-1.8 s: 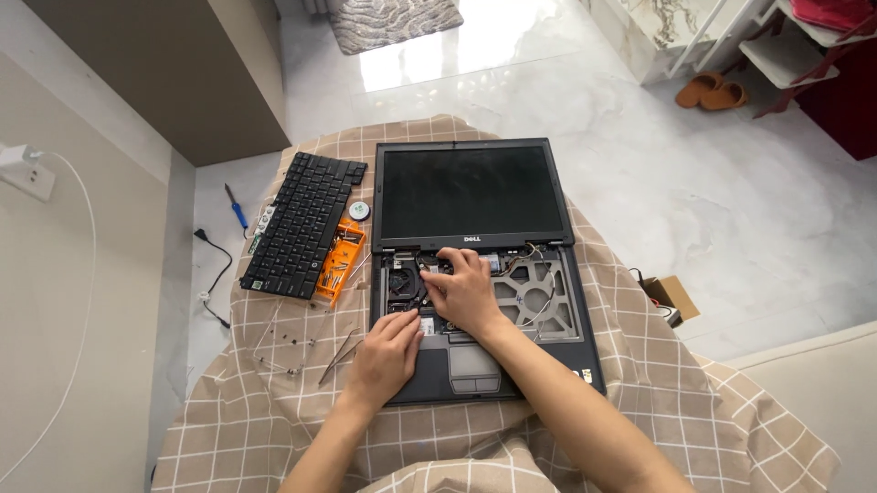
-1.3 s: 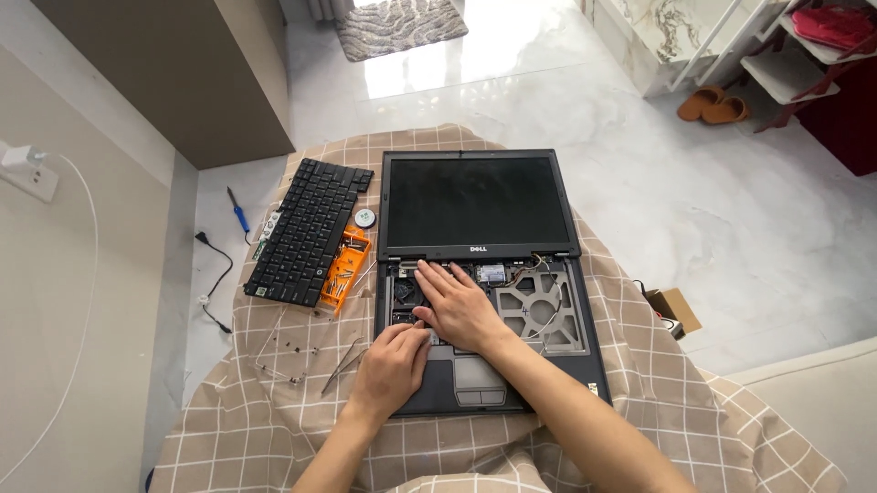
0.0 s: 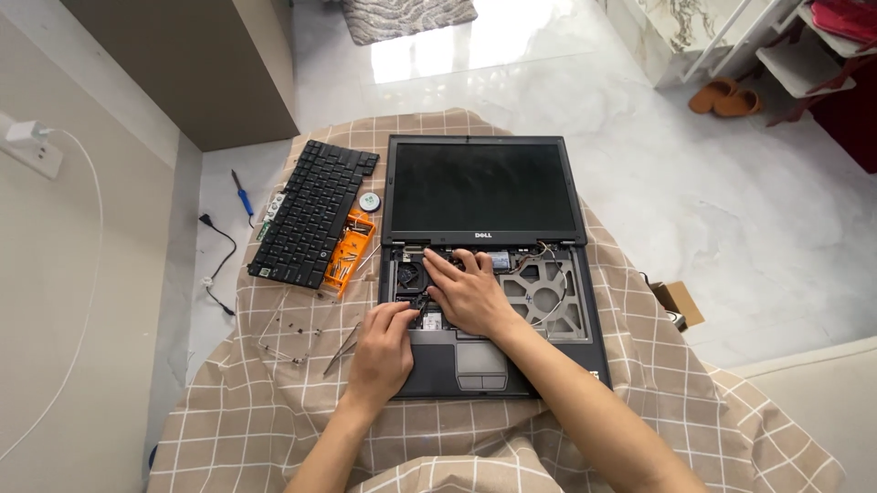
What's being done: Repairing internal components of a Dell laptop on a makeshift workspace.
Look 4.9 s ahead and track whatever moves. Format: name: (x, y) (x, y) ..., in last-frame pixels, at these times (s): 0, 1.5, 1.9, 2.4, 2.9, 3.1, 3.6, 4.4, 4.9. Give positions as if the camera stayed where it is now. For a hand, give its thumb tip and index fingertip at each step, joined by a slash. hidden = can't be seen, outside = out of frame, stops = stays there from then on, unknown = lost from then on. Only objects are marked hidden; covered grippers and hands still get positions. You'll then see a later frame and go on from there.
left hand: (405, 329)/(416, 312) (424, 332)/(418, 320) (421, 331)/(413, 310) (405, 330)/(401, 302) (415, 332)/(419, 311) (430, 328)/(426, 309) (422, 302)/(422, 293) (417, 279)/(426, 250) (433, 291)/(430, 260)
right hand: (429, 288)/(426, 260) (425, 307)/(430, 260) (424, 306)/(430, 259) (431, 299)/(434, 265) (435, 312)/(435, 288) (429, 316)/(432, 292) (419, 313)/(438, 299) (401, 312)/(426, 283) (542, 288)/(530, 283)

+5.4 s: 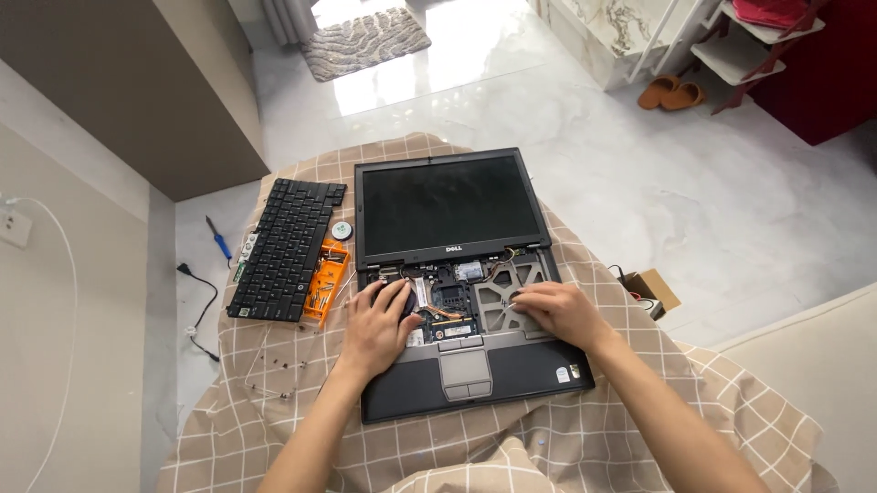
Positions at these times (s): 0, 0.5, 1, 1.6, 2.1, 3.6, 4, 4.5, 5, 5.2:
thin white laptop antenna wire: (513, 300) (520, 302) (516, 304) (507, 309) (502, 313) (499, 313) (501, 308) (498, 297) (506, 302) (505, 302)
left hand: (422, 319)/(410, 288) (420, 314)/(412, 286) (505, 313)/(513, 297) (493, 309)/(494, 306) (491, 311)/(487, 310) (484, 307)/(487, 305) (482, 308)/(489, 301) (487, 299)/(483, 293) (474, 303)/(480, 298) (478, 303)/(480, 299)
right hand: (521, 303)/(514, 301) (522, 308)/(518, 307) (518, 311)/(517, 309) (515, 314)/(515, 312) (516, 312)/(516, 311) (509, 321)/(511, 316) (513, 311)/(515, 310) (508, 302)/(508, 302) (527, 311)/(533, 312) (534, 314)/(538, 314)

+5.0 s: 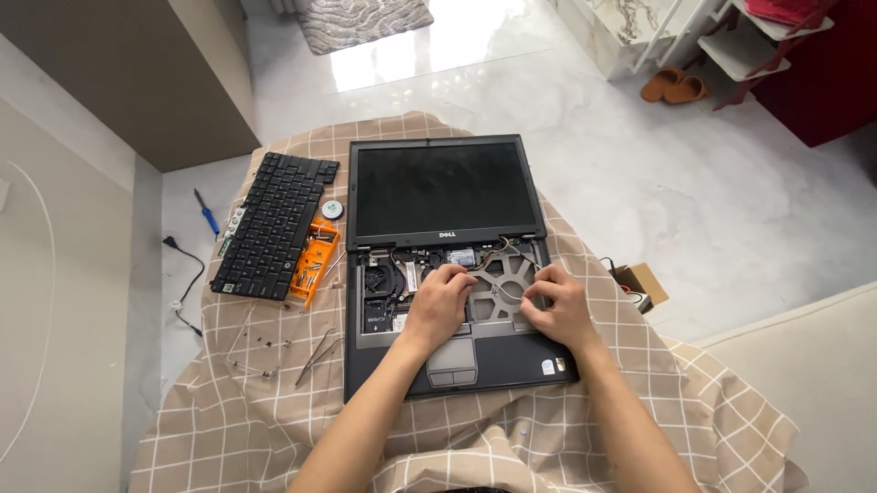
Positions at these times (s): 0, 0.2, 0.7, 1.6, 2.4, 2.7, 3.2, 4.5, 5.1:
left hand: (469, 288)/(475, 283) (473, 288)/(476, 285) (473, 289)/(476, 287) (479, 277)/(477, 276) (479, 285)/(477, 282) (486, 290)/(489, 288) (478, 283)/(481, 287) (496, 304)/(495, 294) (498, 307)/(493, 300)
right hand: (523, 299)/(528, 300) (529, 302)/(534, 302) (507, 298)/(508, 296) (523, 301)/(517, 294) (502, 297)/(502, 304) (504, 302)/(505, 306) (507, 296)/(502, 293) (497, 310)/(495, 294) (510, 284)/(505, 255)

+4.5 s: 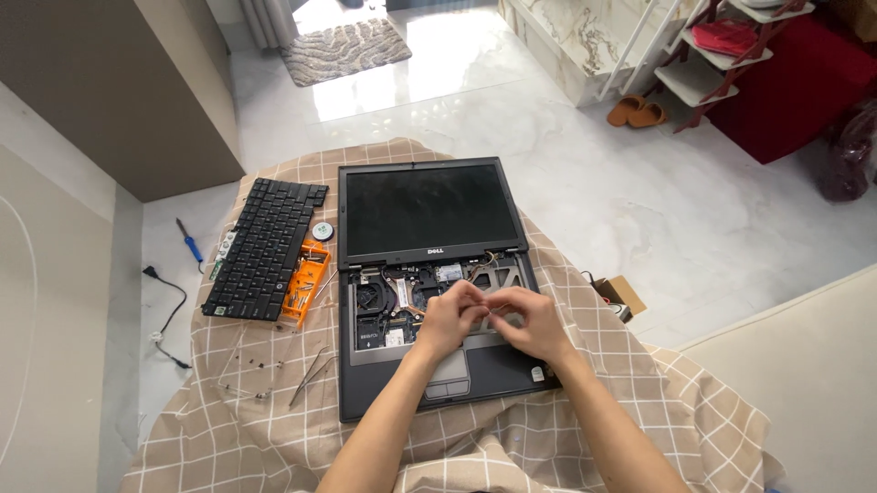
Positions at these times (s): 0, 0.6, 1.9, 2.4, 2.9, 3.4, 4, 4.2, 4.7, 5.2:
left hand: (487, 312)/(486, 301) (489, 314)/(484, 307) (491, 311)/(485, 306) (496, 312)/(488, 309) (490, 315)/(486, 315) (485, 313)/(478, 313) (479, 320)/(474, 321) (479, 320)/(475, 320) (479, 318)/(476, 318) (474, 315)/(469, 314)
right hand: (489, 316)/(486, 300) (500, 292)/(494, 265) (495, 312)/(490, 290) (502, 325)/(499, 305) (493, 314)/(493, 306) (499, 301)/(500, 304) (497, 312)/(498, 308) (490, 320)/(488, 307) (488, 316)/(485, 315) (479, 320)/(472, 322)

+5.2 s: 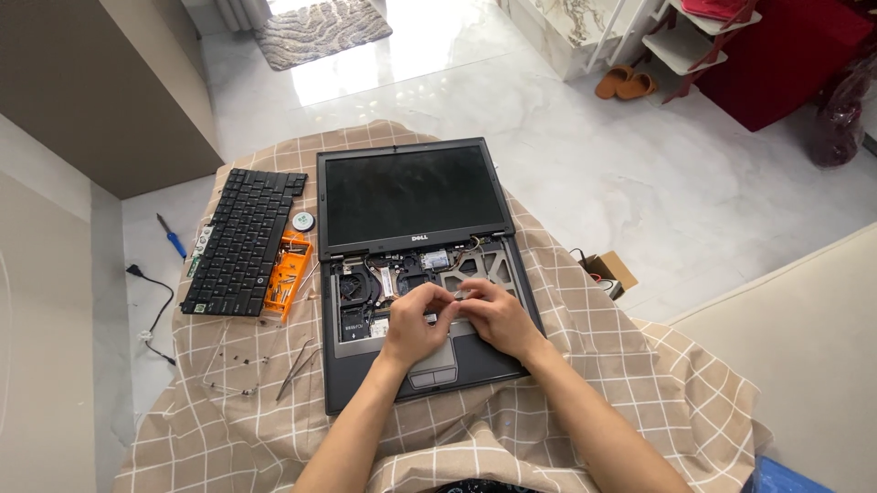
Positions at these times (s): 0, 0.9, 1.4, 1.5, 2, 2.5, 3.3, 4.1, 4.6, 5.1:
thin white laptop antenna wire: (456, 300) (450, 281) (463, 284) (465, 288) (474, 276) (463, 288) (462, 288) (471, 292) stops
left hand: (458, 303)/(452, 303) (432, 282)/(439, 287) (443, 289)/(447, 295) (442, 290)/(446, 295) (443, 290)/(445, 295) (446, 291)/(446, 296) (443, 291)/(448, 271) (450, 295)/(456, 291) (462, 310)/(460, 305) (460, 302)/(456, 304)
right hand: (463, 308)/(457, 310) (461, 294)/(458, 292) (494, 280)/(486, 280) (491, 281)/(486, 284) (505, 257)/(500, 259) (485, 282)/(484, 284) (483, 285)/(488, 282) (487, 291)/(487, 293) (478, 295)/(485, 293) (480, 298)/(484, 296)

